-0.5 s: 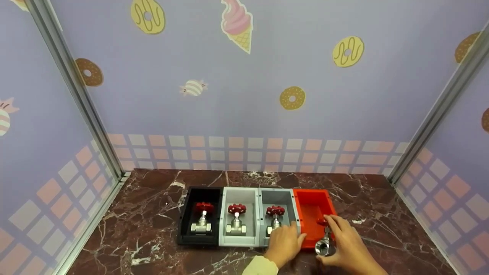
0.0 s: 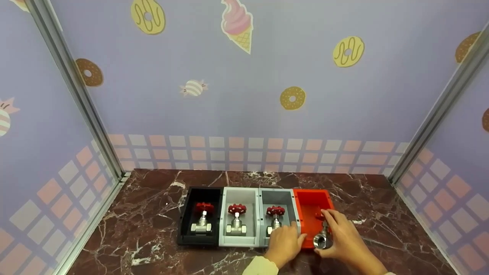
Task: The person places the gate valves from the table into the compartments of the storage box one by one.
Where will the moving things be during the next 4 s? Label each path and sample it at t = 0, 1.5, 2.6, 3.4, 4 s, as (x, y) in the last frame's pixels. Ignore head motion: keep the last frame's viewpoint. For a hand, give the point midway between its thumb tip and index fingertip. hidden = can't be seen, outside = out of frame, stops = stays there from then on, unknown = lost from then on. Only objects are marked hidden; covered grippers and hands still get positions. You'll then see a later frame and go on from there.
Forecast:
gate valve with red handwheel: (322, 232) (316, 217) (309, 218) (312, 220) (313, 220)
right hand: (315, 226) (309, 212) (303, 217) stops

